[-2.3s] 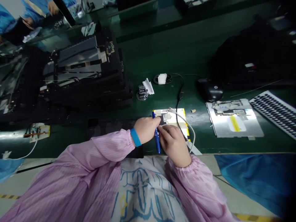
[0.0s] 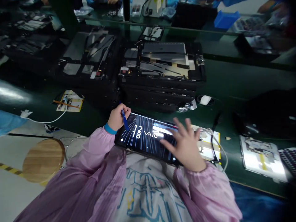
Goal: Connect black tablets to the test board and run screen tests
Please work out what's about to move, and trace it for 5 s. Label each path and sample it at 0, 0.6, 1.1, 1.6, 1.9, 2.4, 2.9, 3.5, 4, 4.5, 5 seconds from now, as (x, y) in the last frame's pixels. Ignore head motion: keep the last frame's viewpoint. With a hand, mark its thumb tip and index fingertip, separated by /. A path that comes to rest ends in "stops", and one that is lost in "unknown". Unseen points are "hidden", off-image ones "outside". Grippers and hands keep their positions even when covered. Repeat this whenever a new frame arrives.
blue pen: (124, 118) (125, 121) (124, 120) (117, 117) (113, 116) (113, 115) (112, 116) (113, 115) stops
clear protective film: (149, 137) (145, 139) (145, 138) (144, 138) (146, 137) (156, 138) (171, 165) (165, 155) (201, 128) (178, 141) (153, 147)
left hand: (130, 111)/(126, 113) (130, 113)/(126, 115) (130, 113)/(125, 115) (127, 113)/(121, 113) (127, 113)/(120, 114) (128, 113)/(121, 113) (127, 114)/(120, 112) (130, 113)/(121, 111) stops
right hand: (158, 143)/(162, 134) (149, 154)/(150, 136) (143, 152)/(136, 138) (138, 135)/(138, 115) (133, 112)/(131, 112) (168, 123)/(168, 124) (192, 152)/(194, 150) (160, 179)/(153, 161) (269, 96)/(246, 96) (217, 119)/(203, 114) (135, 182)/(129, 157)

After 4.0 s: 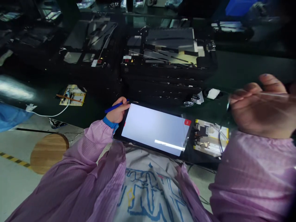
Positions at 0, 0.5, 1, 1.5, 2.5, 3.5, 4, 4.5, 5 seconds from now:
blue pen: (116, 107) (116, 108) (116, 107) (115, 105) (114, 103) (114, 103) (114, 103) (113, 101) (116, 101)
white USB cable: (232, 147) (232, 147) (232, 147) (232, 147) (232, 147) (232, 147) (232, 147) (215, 139) (197, 131)
clear protective film: (208, 120) (184, 132) (156, 139) (155, 128) (154, 130) (155, 130) (154, 130) (154, 129) hidden
left hand: (132, 105)/(124, 104) (133, 107)/(125, 105) (132, 106)/(125, 104) (130, 104)/(124, 103) (128, 103)/(124, 102) (128, 103)/(124, 102) (128, 98)/(125, 102) (125, 96)/(128, 97) (131, 101)/(130, 93)
right hand: (294, 82)/(266, 81) (229, 107)/(213, 103) (137, 173)/(131, 148) (143, 138)/(142, 122) (177, 150)/(187, 126) (179, 148)/(192, 122) (161, 151)/(154, 142) (197, 132)/(203, 124) (208, 131)/(206, 135)

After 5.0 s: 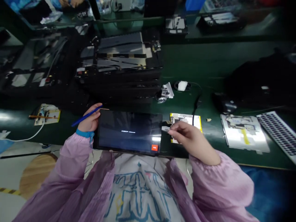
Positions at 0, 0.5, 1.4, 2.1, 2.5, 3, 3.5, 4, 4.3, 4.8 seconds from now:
white USB cable: (166, 129) (168, 132) (165, 137) (163, 138) (161, 139) (159, 139) (161, 138) (188, 161) (188, 161) (179, 136)
black cable: (194, 113) (194, 113) (194, 113) (194, 113) (194, 113) (194, 113) (194, 113) (194, 113) (195, 114) (180, 112)
right hand: (171, 129)/(173, 132) (168, 131)/(169, 136) (165, 135)/(166, 140) (161, 136)/(161, 141) (162, 142)/(158, 140) (160, 141)/(157, 138) (161, 141)/(158, 138) (167, 141)/(165, 132) (197, 137)/(207, 145) (172, 134)/(174, 137)

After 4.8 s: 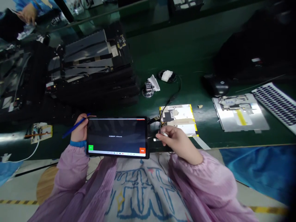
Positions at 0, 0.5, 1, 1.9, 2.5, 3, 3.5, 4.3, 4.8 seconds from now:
black tablet: (117, 136) (118, 137) (119, 138) (119, 141) (120, 141) (117, 143) (116, 144) (118, 143) (115, 144)
blue pen: (74, 127) (76, 127) (78, 130) (77, 132) (80, 131) (80, 131) (80, 132) (80, 132) (76, 134)
white USB cable: (164, 134) (156, 132) (154, 132) (171, 170) (179, 156) (185, 129) stops
black cable: (164, 108) (162, 109) (162, 109) (159, 113) (163, 114) (170, 110) stops
left hand: (89, 119)/(85, 116) (90, 119)/(85, 118) (90, 120)/(86, 120) (88, 124)/(86, 124) (90, 124)/(87, 124) (90, 125)/(88, 125) (89, 127)/(88, 126) (90, 127)/(88, 126) (87, 127)/(85, 126)
right hand: (157, 134)/(162, 135) (149, 132)/(156, 134) (147, 133)/(154, 136) (150, 144)/(150, 139) (171, 124)/(173, 126) (169, 95)/(185, 82) (96, 179)/(84, 165) (127, 163)/(124, 156) (136, 160)/(138, 155)

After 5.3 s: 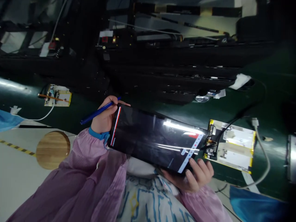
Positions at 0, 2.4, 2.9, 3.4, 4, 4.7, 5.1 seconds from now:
black tablet: (157, 139) (150, 141) (150, 138) (150, 136) (148, 139) stops
white and yellow test board: (230, 146) (230, 146) (230, 146) (230, 146) (232, 141) (230, 141) (233, 140)
left hand: (119, 106)/(116, 103) (117, 106)/(113, 102) (117, 105)/(113, 101) (119, 103)/(115, 101) (116, 105)/(113, 101) (115, 103)/(111, 100) (114, 103)/(110, 100)
right hand: (161, 165)/(183, 174) (194, 164)/(247, 145) (229, 145)/(267, 129) (222, 137)/(228, 122) (212, 140)/(205, 136) (218, 141)/(211, 141) (217, 139)/(210, 138)

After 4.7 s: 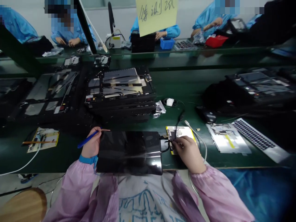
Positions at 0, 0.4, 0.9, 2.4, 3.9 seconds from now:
black tablet: (129, 152) (129, 151) (127, 152) (125, 158) (134, 152)
blue pen: (88, 139) (87, 139) (86, 139) (66, 167) (129, 161)
left hand: (102, 132)/(99, 130) (101, 132)/(99, 131) (101, 132)/(98, 130) (85, 149)/(64, 159) (146, 164)/(145, 163)
right hand: (174, 141)/(173, 143) (174, 140)/(172, 141) (176, 140)/(173, 140) (169, 147)/(164, 144) (159, 116)/(158, 117)

